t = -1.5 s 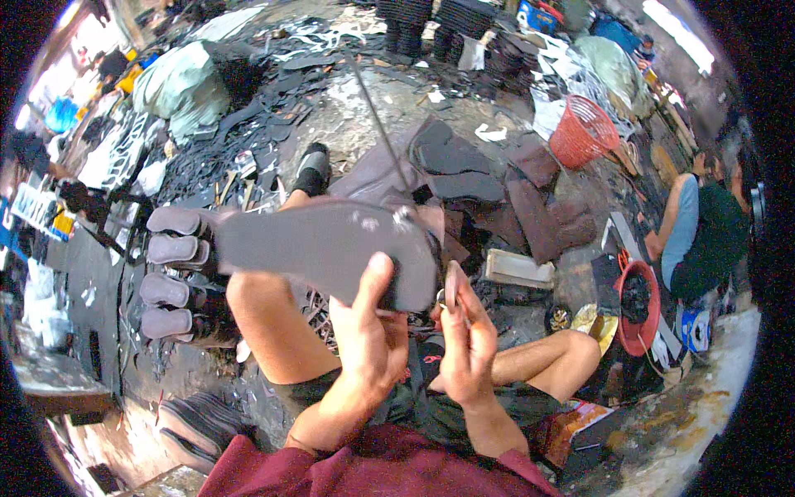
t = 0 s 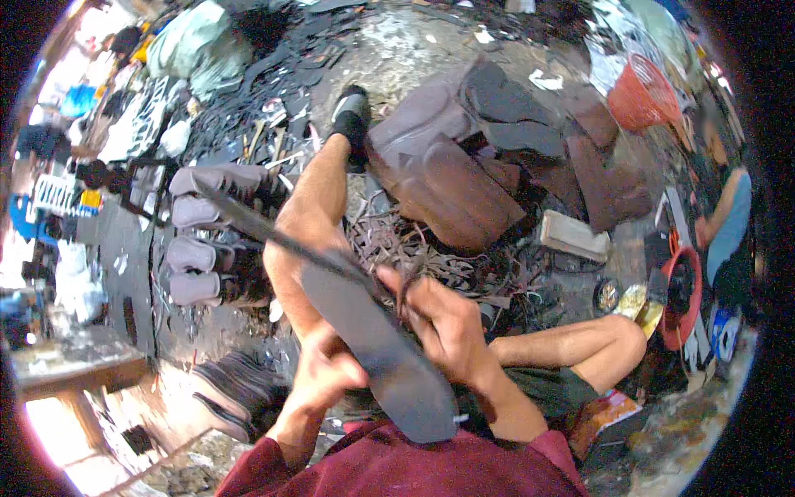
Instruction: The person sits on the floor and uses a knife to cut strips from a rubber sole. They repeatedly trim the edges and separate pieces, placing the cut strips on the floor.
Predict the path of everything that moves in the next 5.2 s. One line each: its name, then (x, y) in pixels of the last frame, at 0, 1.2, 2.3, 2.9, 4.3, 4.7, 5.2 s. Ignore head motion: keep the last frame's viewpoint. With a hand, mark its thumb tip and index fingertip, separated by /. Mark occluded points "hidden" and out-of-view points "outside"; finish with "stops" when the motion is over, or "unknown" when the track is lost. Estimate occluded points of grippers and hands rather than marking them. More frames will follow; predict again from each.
long curved knife: (311, 255) (329, 311) (433, 324) (354, 192) (549, 171) (608, 183) (509, 338)
dark rubber sole with brown face: (379, 348) (389, 393) (331, 257) (368, 288) (201, 177) stops
dark rubber sole with brown face: (450, 209) (450, 209) (450, 209) (450, 209) (450, 209) (458, 217) (376, 243)
dark rubber sole with brown face: (475, 184) (475, 184) (475, 184) (475, 184) (475, 184) (488, 202) (436, 205)
left hand: (369, 368)/(376, 322) (378, 327)/(381, 309) (371, 292)/(385, 292) (399, 345)/(401, 318) (452, 333)/(457, 286) (429, 264)/(417, 247) (353, 228)/(340, 221)
right hand: (411, 303)/(394, 271) (436, 307)/(402, 286) (510, 370)/(499, 345) (415, 260)/(409, 223) (524, 233)/(536, 231) (572, 212)/(568, 197) (524, 388)/(519, 369)

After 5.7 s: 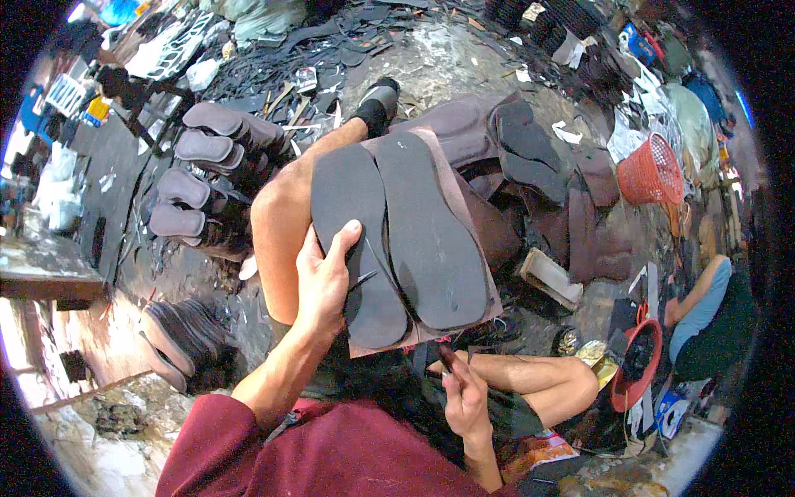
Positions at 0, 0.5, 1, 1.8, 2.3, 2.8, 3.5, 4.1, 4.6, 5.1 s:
long curved knife: (416, 323) (377, 210) (362, 160) (583, 204) (453, 243) (454, 259) (368, 292) (298, 255) (376, 339) (320, 283)
dark rubber sole with brown face: (358, 246) (355, 251) (340, 260) (389, 181) (383, 166) (363, 216) (325, 294) (339, 345) (334, 359) (333, 365)
dark rubber sole with brown face: (431, 232) (434, 234) (432, 259) hidden hidden hidden (392, 232) stops
left hand: (352, 222)/(344, 208) (354, 224)/(350, 213) (346, 248)/(338, 230) (443, 195)/(439, 185) (418, 163)/(421, 161) (408, 230)/(413, 207) (364, 354)/(369, 306) (329, 303)/(340, 267) (314, 268)/(332, 267) (341, 304)/(345, 290)
right hand: (442, 374)/(443, 362) (388, 304)/(392, 284) (392, 252)/(394, 226) (531, 282)/(542, 252) (463, 327)/(479, 300) (480, 348)/(497, 314) (429, 360)/(428, 320) (381, 333)/(376, 304) (414, 377)/(410, 349) (420, 316)/(390, 262)

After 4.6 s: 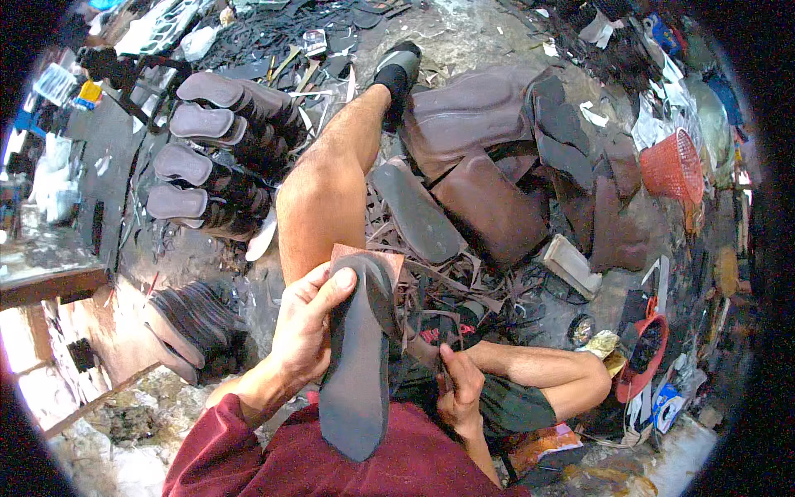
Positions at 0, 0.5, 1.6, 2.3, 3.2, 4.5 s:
long curved knife: (404, 333) (352, 289) (436, 303) (657, 298) (586, 245) (689, 285)
dark rubber sole with brown face: (358, 354) (359, 357) (367, 226) (538, 251) (206, 82) (277, 71)
brown sheet with two dark soles: (489, 209) (489, 209) (489, 209) (489, 209) (489, 209) (582, 223)
left hand: (346, 273)/(364, 267) (377, 313)/(379, 294) (417, 309)/(420, 286) (447, 341)/(443, 289) (236, 73)/(201, 89) (478, 281)/(451, 226)
right hand: (440, 372)/(440, 346) (463, 325)/(435, 268) (486, 379)/(494, 349) (589, 275)/(618, 263) (552, 278)/(564, 263) (625, 288)/(650, 280)

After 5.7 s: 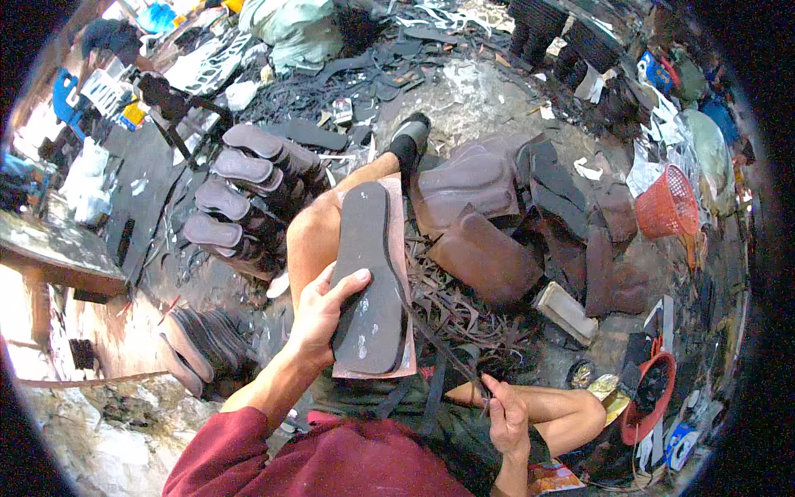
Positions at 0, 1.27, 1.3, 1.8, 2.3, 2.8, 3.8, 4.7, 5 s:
long curved knife: (445, 350) (408, 355) (411, 354) (355, 306) (528, 239) (479, 336) (380, 222) (377, 317) (335, 287)
dark rubber sole with brown face: (369, 280) (347, 360) (348, 357) (350, 348) (366, 278) (420, 264) (381, 310) (356, 338) (358, 341)
left hand: (367, 272)/(365, 259) (351, 292)/(368, 290) (352, 293)/(369, 290) (371, 321)/(375, 307) (396, 321)/(399, 268) (442, 274)/(456, 272) (407, 366)/(400, 330) (356, 304)/(365, 287) (372, 327)/(377, 306)
right hand: (491, 398)/(488, 377) (430, 393)/(432, 371) (432, 395)/(432, 373) (450, 338)/(432, 309) (504, 332)/(507, 305) (492, 395)/(504, 372) (422, 285)/(422, 255) (444, 358)/(436, 323) (423, 311)/(398, 281)

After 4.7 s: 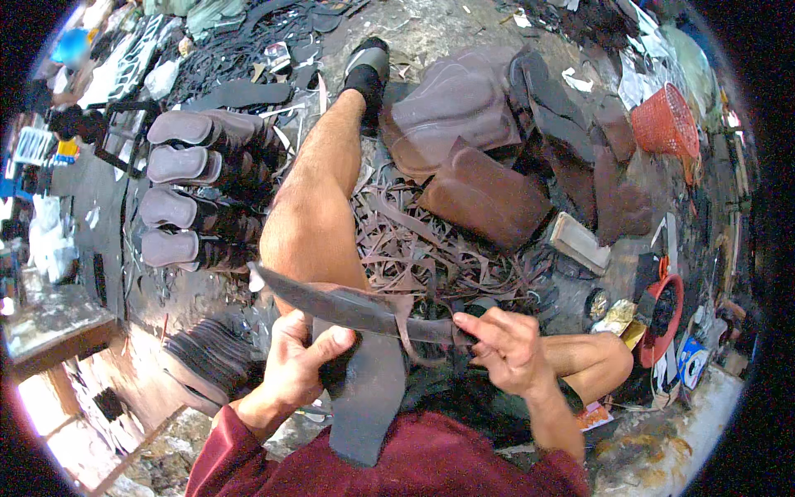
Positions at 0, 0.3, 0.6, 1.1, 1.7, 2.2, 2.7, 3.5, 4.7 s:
long curved knife: (379, 318) (317, 317) (471, 254) (485, 322) (398, 285) (349, 257) (537, 219) (548, 216) (586, 258)
dark rubber sole with brown face: (364, 376) (373, 388) (336, 337) (363, 235) (323, 267) (335, 281) (413, 279) (275, 59) (249, 88)
left hand: (351, 333)/(356, 297) (380, 354)/(377, 317) (320, 345)/(366, 315) (421, 288)/(418, 268) (393, 334)/(374, 286) (403, 352)/(386, 306) (438, 281)/(446, 267) (258, 84)/(277, 88) (527, 250)/(549, 227)
right hand: (469, 348)/(455, 315) (440, 319)/(400, 288) (509, 316)/(491, 271) (518, 386)/(530, 351) (470, 338)/(504, 273) (433, 299)/(443, 233) (486, 318)/(479, 288) (539, 285)/(560, 256) (571, 281)/(568, 280)

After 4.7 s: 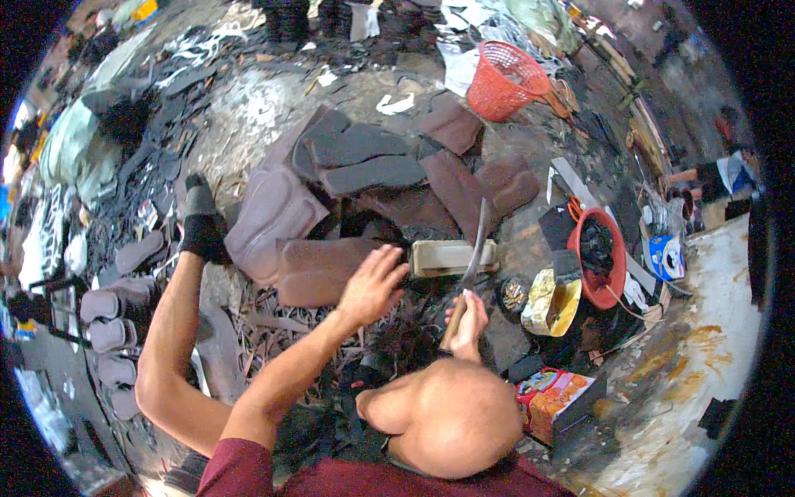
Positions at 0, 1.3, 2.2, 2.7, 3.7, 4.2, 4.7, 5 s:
long curved knife: (473, 263) (482, 243) (661, 310) (493, 244) (391, 406) (343, 388) (273, 358) (268, 336)
brown sheet with two dark soles: (325, 271) (356, 270) (318, 274) (335, 285) (245, 351) (244, 358) stops
left hand: (399, 295)/(406, 265) (327, 298)/(339, 257) (326, 319)/(313, 290) (307, 307)/(294, 295) (238, 382)/(225, 360) (243, 391)/(227, 366) (260, 405)/(238, 382) (258, 409)/(238, 383)
right hand: (468, 293)/(466, 293) (470, 280)/(489, 265) (611, 368)/(630, 340) (464, 307)/(473, 287) (437, 438)/(428, 422) (393, 419)/(382, 403) (349, 407)/(345, 394) (320, 381)/(316, 364)

